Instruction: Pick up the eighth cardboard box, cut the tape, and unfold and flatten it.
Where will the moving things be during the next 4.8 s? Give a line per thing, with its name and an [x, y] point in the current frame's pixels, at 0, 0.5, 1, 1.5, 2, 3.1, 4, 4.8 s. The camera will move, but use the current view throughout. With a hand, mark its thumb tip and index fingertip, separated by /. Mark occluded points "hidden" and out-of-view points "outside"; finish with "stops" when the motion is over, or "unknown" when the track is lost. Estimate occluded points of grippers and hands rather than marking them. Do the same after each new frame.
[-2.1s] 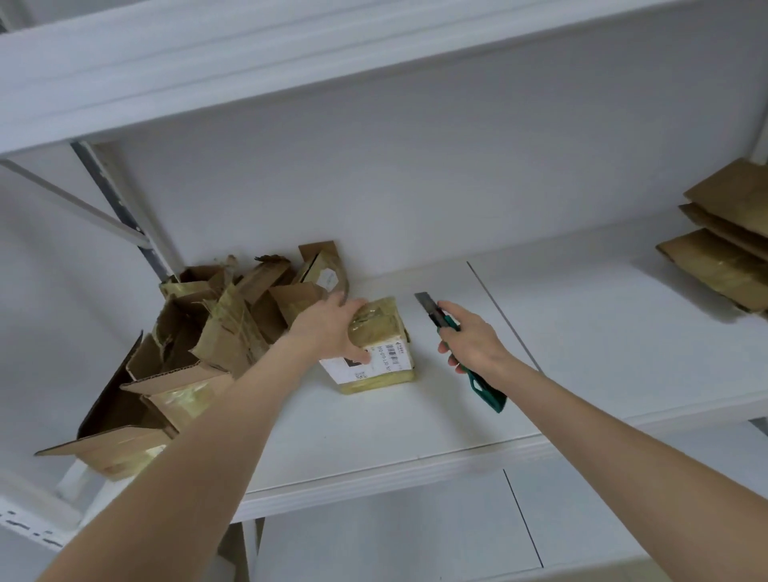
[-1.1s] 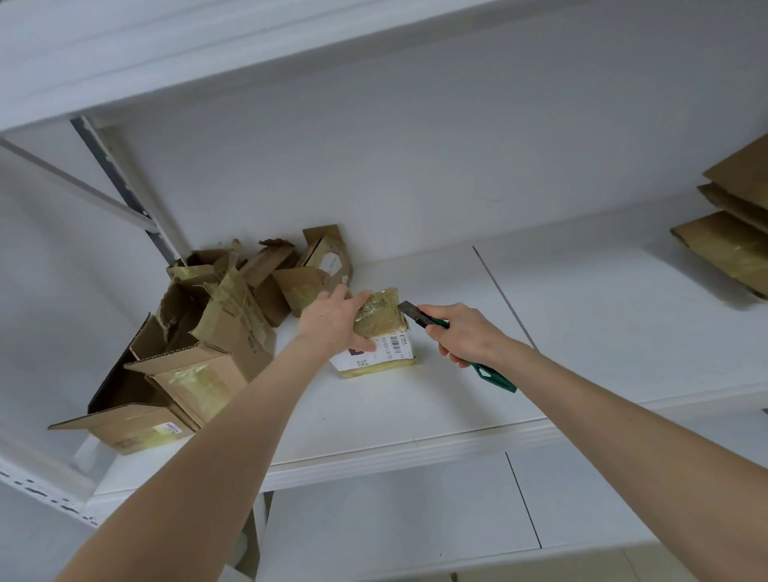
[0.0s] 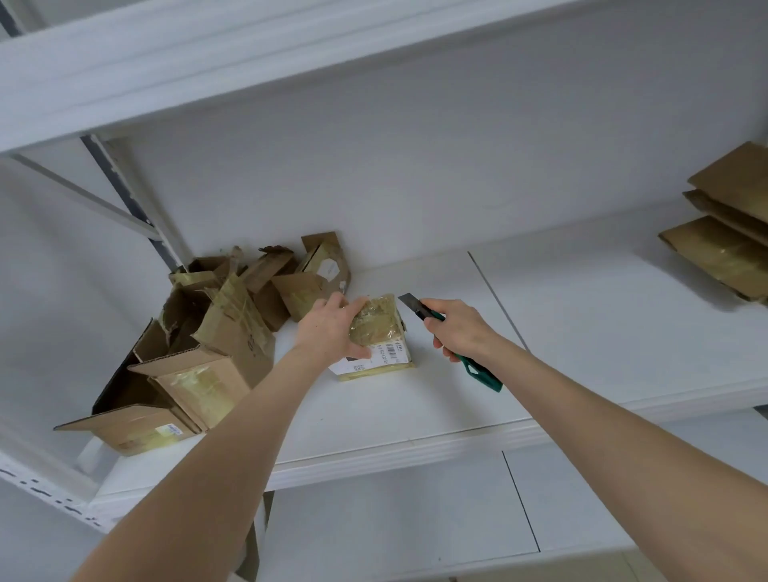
small taped cardboard box with white barcode label: [371, 337] [369, 337] [371, 338] [372, 336] [361, 340] [363, 332] [392, 312] [387, 322]
green utility knife: [451, 342] [450, 357] [491, 329] [557, 366] stops
left hand: [370, 351]/[363, 292] [371, 349]/[364, 291] [372, 349]/[361, 286] [367, 358]/[354, 297] [349, 333]/[329, 313] [360, 320]/[343, 328] [354, 317]/[367, 308] [361, 316]/[352, 277]
right hand: [432, 316]/[412, 303] [426, 333]/[403, 318] [483, 323]/[455, 306] [434, 320]/[445, 286] [364, 338]/[371, 306] [371, 309]/[378, 303] [427, 281]/[437, 277] [395, 279]/[397, 288]

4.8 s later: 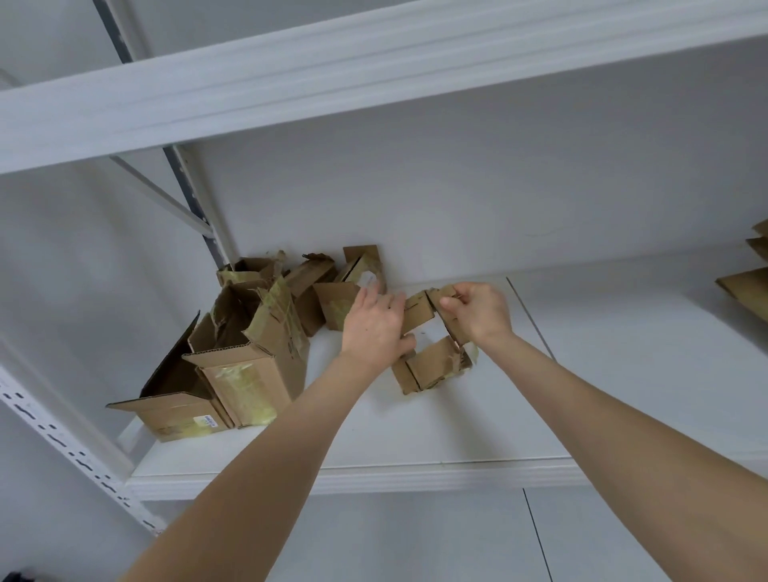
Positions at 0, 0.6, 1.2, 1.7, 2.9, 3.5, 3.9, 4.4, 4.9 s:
small taped cardboard box with white barcode label: [430, 340] [434, 324] [426, 311] [427, 345] [427, 391] [427, 403] stops
left hand: [404, 331]/[399, 291] [395, 295]/[394, 307] [377, 312]/[393, 317] [399, 330]/[385, 336] [445, 395]/[422, 360] [417, 385]/[412, 359] [418, 375]/[411, 351] [412, 388]/[407, 362] [412, 381]/[409, 358]
right hand: [442, 298]/[443, 307] [432, 317]/[471, 315] [459, 302]/[459, 325] [458, 344]/[451, 339] [457, 403]/[482, 385] [427, 377]/[437, 352] [427, 377]/[437, 353] [425, 383]/[427, 360] [423, 384]/[428, 361]

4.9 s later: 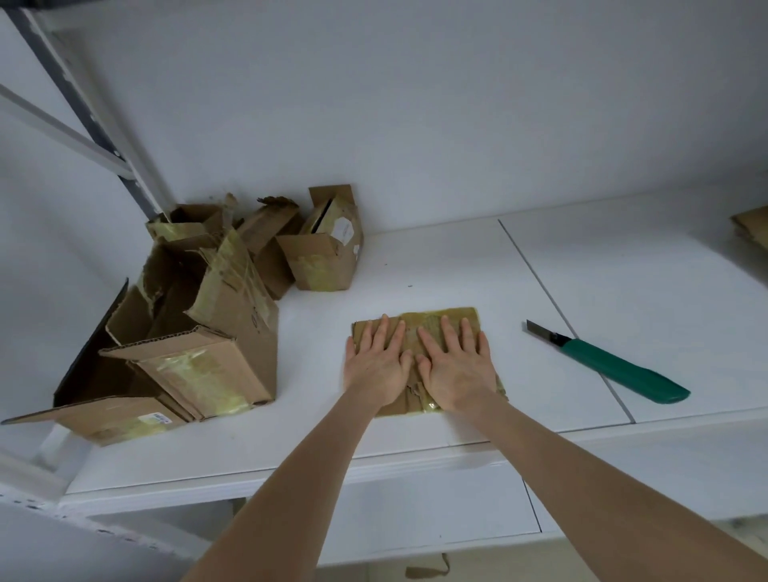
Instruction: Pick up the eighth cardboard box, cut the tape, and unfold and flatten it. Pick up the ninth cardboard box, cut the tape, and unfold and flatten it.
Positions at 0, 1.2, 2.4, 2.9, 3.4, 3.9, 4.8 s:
small taped cardboard box with white barcode label: [420, 361] [611, 270] [673, 271] stops
oblong taped cardboard box with black printed logo: [323, 241] [323, 241] [323, 241] [323, 241] [323, 241] [324, 237] [435, 280]
left hand: [406, 348]/[399, 320] [594, 268]/[604, 256] [546, 275]/[525, 243] [367, 304]/[357, 274] [332, 244]/[308, 208] [337, 257]/[334, 251] [331, 274]/[332, 256]
right hand: [420, 351]/[422, 323] [715, 276]/[735, 255] [608, 271]/[599, 240] [414, 299]/[414, 268] [370, 299]/[375, 275] [392, 294]/[395, 273] [483, 286]/[508, 299]

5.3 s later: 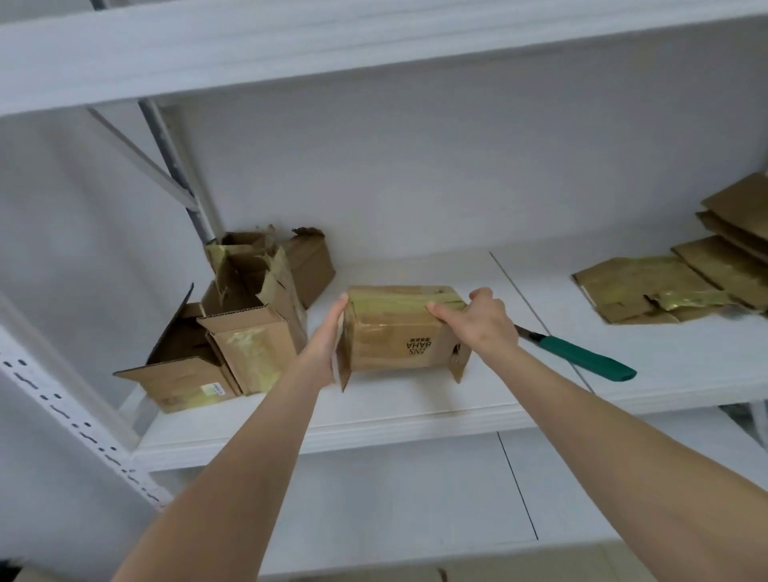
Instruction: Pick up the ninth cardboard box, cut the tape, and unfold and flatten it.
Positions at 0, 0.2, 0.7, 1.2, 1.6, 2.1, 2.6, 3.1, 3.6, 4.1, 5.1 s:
green utility knife: [574, 354] [574, 354] [574, 354] [569, 356] [491, 331] [446, 305] [401, 320] [401, 316] [438, 305] [498, 308] [500, 357]
oblong taped cardboard box with black printed logo: [402, 330] [392, 334] [405, 334] [416, 348] [418, 345] [395, 352] [399, 356] [399, 356] [396, 354] [391, 352] [390, 351]
left hand: [357, 300]/[365, 321] [350, 317]/[335, 301] [421, 319]/[396, 299] [447, 335]/[425, 310] [444, 336]/[396, 305] [373, 338]/[352, 343] [369, 343]/[362, 351] [370, 343]/[359, 351] [368, 344]/[357, 352] [363, 342]/[349, 341] [420, 360]/[397, 308]
right hand: [429, 300]/[472, 295] [416, 305]/[448, 302] [438, 303]/[456, 296] [560, 350]/[552, 342] [469, 315]/[478, 319] [437, 296]/[437, 296] [368, 316]/[347, 317] [376, 316]/[349, 325] [418, 312]/[400, 326] [487, 305]/[453, 316] [489, 334]/[470, 315]

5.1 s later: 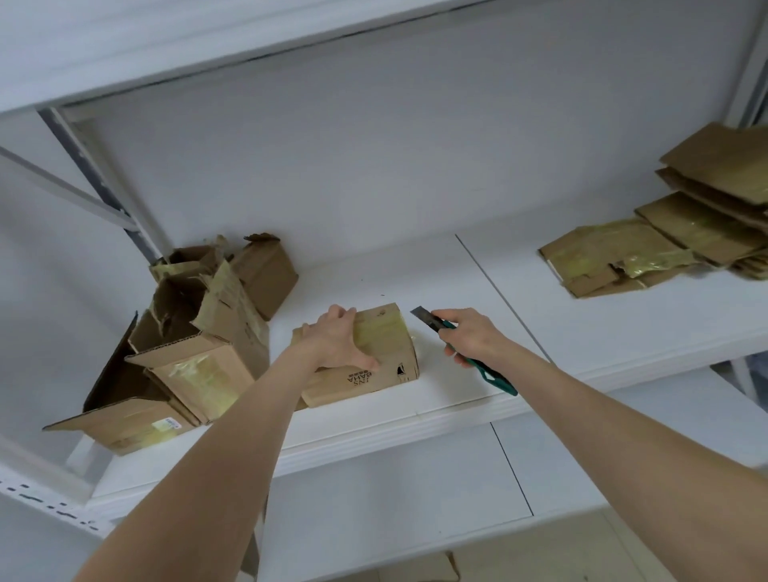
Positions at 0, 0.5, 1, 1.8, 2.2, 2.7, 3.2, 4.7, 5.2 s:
green utility knife: [464, 350] [457, 346] [471, 359] [452, 353] [481, 340] [454, 349] [455, 355] [460, 361] [469, 373]
oblong taped cardboard box with black printed logo: [358, 354] [357, 355] [356, 354] [373, 376] [404, 357] [390, 340] [358, 353] stops
left hand: [381, 365]/[355, 311] [381, 366]/[355, 310] [381, 364]/[356, 311] [363, 329]/[328, 323] [363, 375]/[406, 296] [406, 366]/[405, 294] [394, 367]/[370, 308] stops
right hand: [450, 329]/[430, 310] [434, 324]/[416, 322] [445, 338]/[424, 335] [423, 337]/[431, 331] [452, 313]/[457, 315] [420, 331]/[451, 312] [443, 332]/[425, 311] [435, 337]/[413, 334] [442, 355]/[419, 348]

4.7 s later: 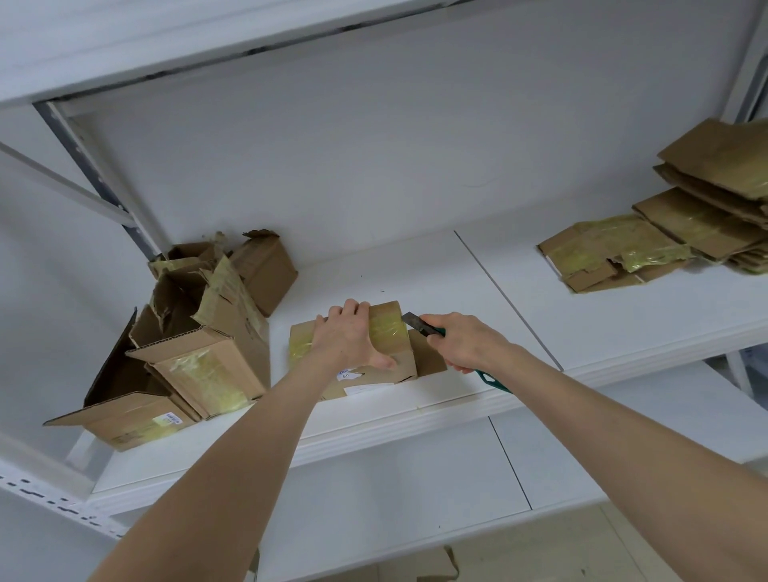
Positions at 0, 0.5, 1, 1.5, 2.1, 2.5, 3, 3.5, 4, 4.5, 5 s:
green utility knife: [461, 354] [470, 366] [520, 332] [534, 338] stops
oblong taped cardboard box with black printed logo: [356, 350] [355, 350] [363, 346] [372, 358] [370, 356] [374, 329] [382, 303] [380, 282] [406, 294] [380, 298] [396, 307]
left hand: [397, 363]/[367, 305] [397, 360]/[365, 306] [394, 315]/[354, 290] [379, 343]/[352, 323] [363, 331]/[346, 338] [342, 292]/[340, 302] [325, 265]/[330, 261] [374, 273]/[333, 316] [324, 301]/[348, 297] [279, 298]/[295, 278] [302, 317]/[320, 303]
right hand: [435, 331]/[413, 328] [442, 349]/[420, 342] [511, 323]/[495, 301] [370, 340]/[402, 330] [396, 346]/[406, 325] [383, 315]/[413, 313] [425, 314]/[424, 301] [407, 308]/[407, 293] [425, 290]/[462, 279] [455, 299]/[440, 291] [428, 303]/[433, 319]

